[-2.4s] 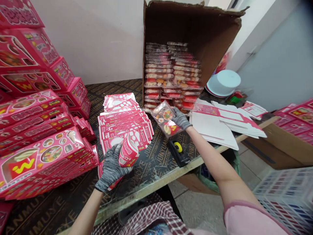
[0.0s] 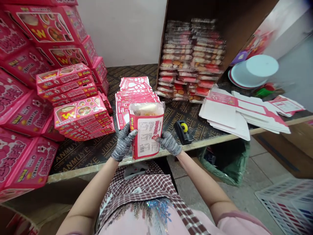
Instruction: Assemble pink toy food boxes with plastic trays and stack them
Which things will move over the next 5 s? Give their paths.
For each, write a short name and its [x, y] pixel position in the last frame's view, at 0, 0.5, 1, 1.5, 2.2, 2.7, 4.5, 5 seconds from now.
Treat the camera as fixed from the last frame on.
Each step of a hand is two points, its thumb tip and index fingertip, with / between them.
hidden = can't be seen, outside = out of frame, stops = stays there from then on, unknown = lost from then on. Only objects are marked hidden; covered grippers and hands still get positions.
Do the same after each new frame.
pink toy food box: [147, 134] [152, 133] [146, 137] [149, 137] [148, 140] [149, 139] [150, 133] [150, 136]
clear plastic toy food tray: [147, 112] [152, 123] [146, 130] hidden hidden hidden hidden hidden
left hand: [137, 133]/[135, 124] [146, 143]/[143, 136] [137, 130]/[138, 130] [143, 130]/[139, 128] [143, 138]/[144, 135] [147, 136]/[150, 133] [136, 131]/[127, 118] [140, 133]/[146, 129]
right hand: [152, 138]/[151, 136] [162, 115]/[157, 116] [160, 121]/[154, 116] [158, 125]/[156, 127] [195, 133]/[194, 133] unknown

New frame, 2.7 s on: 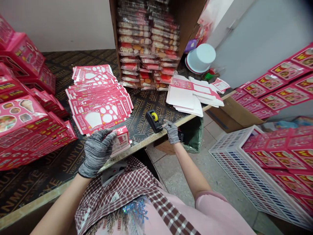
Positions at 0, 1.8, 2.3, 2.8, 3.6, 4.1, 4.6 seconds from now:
pink toy food box: [117, 141] [116, 135] [116, 137] [115, 144] [122, 141] [123, 141] [125, 140]
left hand: [114, 138]/[118, 133] [96, 137]/[78, 123] [105, 136]/[113, 129] [106, 141]/[103, 139] [117, 141]/[121, 136] [117, 142]/[126, 134] [115, 140]/[125, 132]

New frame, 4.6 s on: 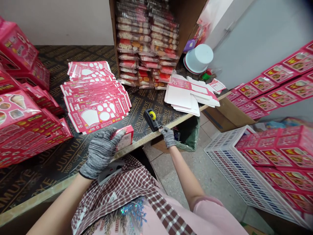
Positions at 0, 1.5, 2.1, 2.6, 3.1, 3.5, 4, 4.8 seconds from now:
pink toy food box: [122, 138] [117, 141] [50, 133] outside stops
pink toy food box: [98, 114] [98, 114] [98, 114] [98, 114] [100, 113] [102, 113] [90, 142] [95, 152]
clear plastic toy food tray: hidden hidden hidden hidden [160, 77] [149, 79] [128, 108] [117, 118]
clear plastic toy food tray: hidden hidden hidden hidden [160, 81] [150, 83] [130, 111] [124, 112]
left hand: [112, 138]/[123, 130] [105, 144]/[101, 136] unknown
right hand: [160, 127]/[160, 129] [129, 142]/[127, 136] [131, 129]/[129, 123] [151, 96]/[154, 86] [160, 77]/[158, 69] [153, 82]/[152, 74] [137, 107]/[139, 99] [114, 138]/[116, 123]

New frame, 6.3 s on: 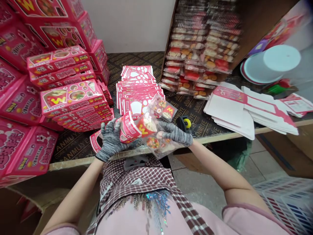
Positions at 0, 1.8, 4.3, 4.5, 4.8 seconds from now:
pink toy food box: [117, 133] [115, 140] [147, 132] stops
clear plastic toy food tray: [156, 136] [159, 141] [148, 125] hidden hidden
left hand: [132, 141]/[121, 120] [131, 153]/[135, 131] [138, 124]/[138, 119] [138, 121]/[138, 120] [143, 124]/[139, 121]
right hand: [158, 135]/[152, 124] [165, 142]/[158, 121] [161, 120]/[159, 115] [162, 120]/[157, 118] [157, 121]/[157, 121]

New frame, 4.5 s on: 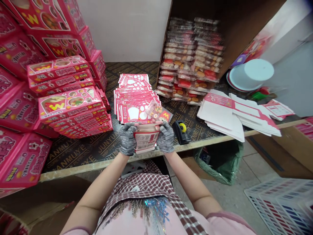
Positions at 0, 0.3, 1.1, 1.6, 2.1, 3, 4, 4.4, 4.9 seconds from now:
pink toy food box: [146, 138] [145, 137] [146, 136] [148, 136] [148, 136] [149, 135] [151, 138] [155, 134] [150, 133]
left hand: [136, 126]/[136, 125] [141, 129]/[137, 126] [137, 133]/[137, 129] [138, 134]/[139, 133] unknown
right hand: [159, 125]/[154, 123] [155, 126]/[154, 126] [187, 129]/[188, 124] [187, 137]/[187, 138] [190, 137]/[189, 137] [194, 139]/[188, 139] [151, 140]/[152, 148] [155, 146]/[142, 150] [164, 119]/[160, 122]

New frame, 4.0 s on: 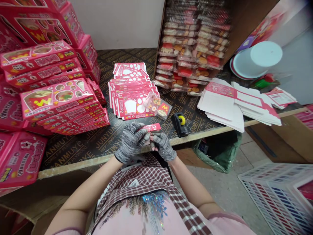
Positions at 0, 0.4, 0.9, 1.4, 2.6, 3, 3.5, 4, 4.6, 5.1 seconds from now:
pink toy food box: [148, 134] [152, 129] [148, 128] [141, 133] [144, 139] [147, 136] [148, 135] [155, 131] stops
left hand: [147, 134]/[146, 131] [133, 122]/[123, 111] unknown
right hand: [149, 136]/[149, 144] [153, 141]/[140, 145] [162, 113]/[158, 115] [150, 122]/[147, 116] [155, 134]/[152, 132] [194, 126]/[193, 124] [189, 127]/[189, 129] [188, 134]/[188, 136] [172, 136]/[162, 134] [164, 133]/[160, 137]

